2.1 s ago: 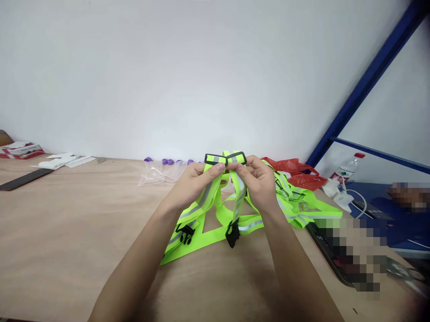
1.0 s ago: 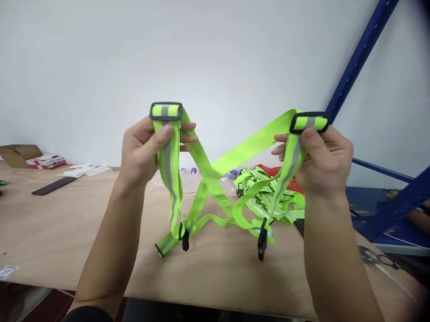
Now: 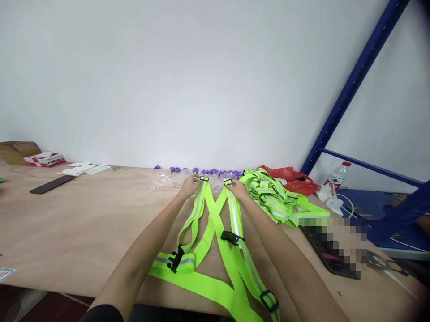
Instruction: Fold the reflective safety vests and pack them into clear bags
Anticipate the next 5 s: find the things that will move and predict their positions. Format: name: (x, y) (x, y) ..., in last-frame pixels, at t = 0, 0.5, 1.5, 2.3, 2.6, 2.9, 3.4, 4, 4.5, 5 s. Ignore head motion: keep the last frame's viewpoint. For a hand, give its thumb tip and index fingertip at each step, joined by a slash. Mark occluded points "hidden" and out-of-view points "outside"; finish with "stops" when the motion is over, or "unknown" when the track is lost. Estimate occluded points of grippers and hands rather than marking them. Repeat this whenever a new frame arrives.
neon green reflective strap vest: (216, 240) (218, 249) (212, 238) (215, 240) (215, 240) (217, 242) (216, 247) (217, 249) (219, 251) (229, 251)
left hand: (205, 181)/(201, 178) (165, 239)/(171, 224) (143, 263)/(148, 247) (155, 278)/(164, 258) (181, 269)/(184, 249) (191, 267)/(199, 250) (180, 254)/(183, 240) (148, 229)/(152, 224) (160, 232)/(161, 225) (188, 255)/(195, 241)
right hand: (225, 184)/(227, 186) (261, 266)/(259, 243) (277, 265)/(265, 246) (285, 273)/(276, 260) (251, 251)/(245, 241) (239, 254)/(235, 237) (250, 249)/(249, 233) (252, 257)/(250, 242) (234, 277)/(228, 264) (189, 254)/(189, 239)

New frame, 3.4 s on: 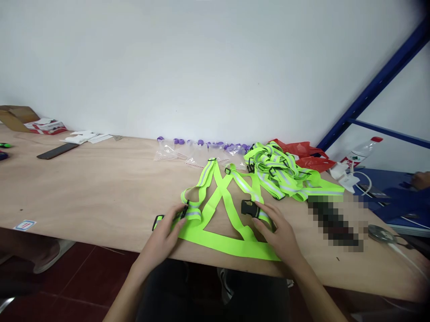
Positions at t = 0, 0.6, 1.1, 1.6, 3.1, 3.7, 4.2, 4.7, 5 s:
neon green reflective strap vest: (220, 213) (221, 215) (224, 217) (235, 217) (231, 223) (234, 218) (237, 219) (234, 219) (234, 220)
left hand: (185, 217)/(187, 205) (152, 194)/(156, 190) (164, 197)/(165, 191) (192, 218)/(200, 206) (165, 247)/(174, 228) (231, 233)/(243, 218) (245, 225)/(256, 214) (241, 248)/(248, 231) (232, 264)/(241, 240)
right hand: (255, 217)/(255, 202) (256, 223)/(254, 210) (238, 239)/(233, 229) (193, 218)/(194, 204) (233, 258)/(227, 252) (296, 258)/(293, 238) (302, 259)/(294, 246) (303, 258)/(293, 249) (294, 256)/(288, 241)

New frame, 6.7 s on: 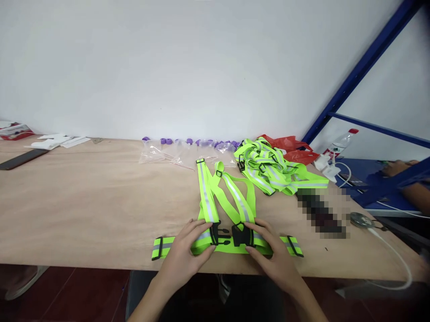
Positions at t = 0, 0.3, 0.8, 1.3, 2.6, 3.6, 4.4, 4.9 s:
left hand: (212, 243)/(215, 224) (214, 246)/(216, 225) (214, 247)/(216, 226) (214, 246)/(215, 226) (217, 248)/(218, 224) (162, 249)/(164, 237) (160, 244)/(168, 231) (224, 258)/(233, 233)
right hand: (249, 243)/(245, 225) (250, 245)/(246, 227) (250, 245)/(246, 228) (250, 245)/(246, 228) (240, 247)/(237, 224) (294, 247)/(289, 235) (290, 245)/(281, 230) (235, 185)/(229, 182)

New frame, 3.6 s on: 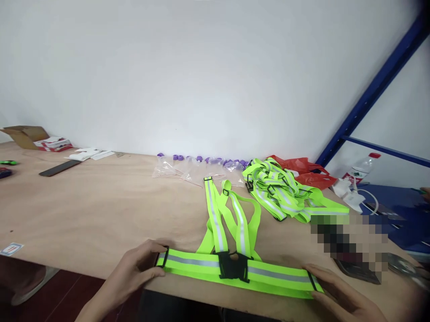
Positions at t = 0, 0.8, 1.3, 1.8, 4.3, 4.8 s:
left hand: (164, 266)/(168, 254) (163, 261)/(171, 247) (227, 287)/(238, 259) (226, 294)/(240, 266) unknown
right hand: (310, 287)/(303, 270) (305, 282)/(294, 262) (242, 205)/(235, 202) (225, 195)/(225, 189) (210, 180)/(211, 174) (210, 182)/(211, 177)

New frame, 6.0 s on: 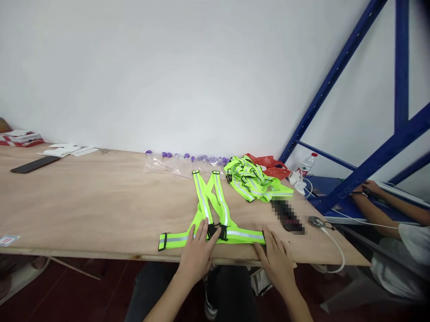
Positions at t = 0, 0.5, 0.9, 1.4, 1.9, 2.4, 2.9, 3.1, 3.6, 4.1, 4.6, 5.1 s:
left hand: (212, 257)/(221, 228) (206, 255)/(220, 228) (207, 255)/(220, 228) (207, 255)/(220, 228) (208, 254)/(220, 228) (209, 255)/(220, 228) (206, 255)/(219, 228) (206, 255)/(218, 228) (216, 261)/(219, 228) (220, 240)/(220, 227) (215, 238)/(219, 227) (172, 240)/(171, 217)
right hand: (258, 242)/(262, 226) (256, 250)/(262, 228) (254, 255)/(256, 235) (255, 253)/(261, 232) (265, 240)/(263, 230) (263, 237)/(266, 233) (264, 237)/(265, 231) (266, 236)/(265, 226) (263, 235)/(262, 227) stops

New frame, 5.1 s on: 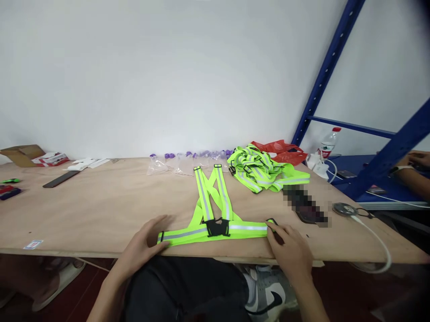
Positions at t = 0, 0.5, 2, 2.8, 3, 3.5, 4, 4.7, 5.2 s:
left hand: (167, 237)/(168, 214) (158, 240)/(162, 230) (165, 224)/(168, 222) (167, 236)/(170, 219) (172, 234)/(169, 212) (178, 228)/(178, 214) (171, 217)/(174, 204) (232, 235)/(232, 222) (231, 233)/(231, 229)
right hand: (271, 228)/(267, 223) (270, 227)/(268, 221) (268, 223)/(274, 216) (179, 259)/(178, 234) (179, 258)/(177, 233) (180, 257)/(177, 234) (194, 249)/(192, 235) (199, 254)/(198, 239) (244, 255)/(233, 245)

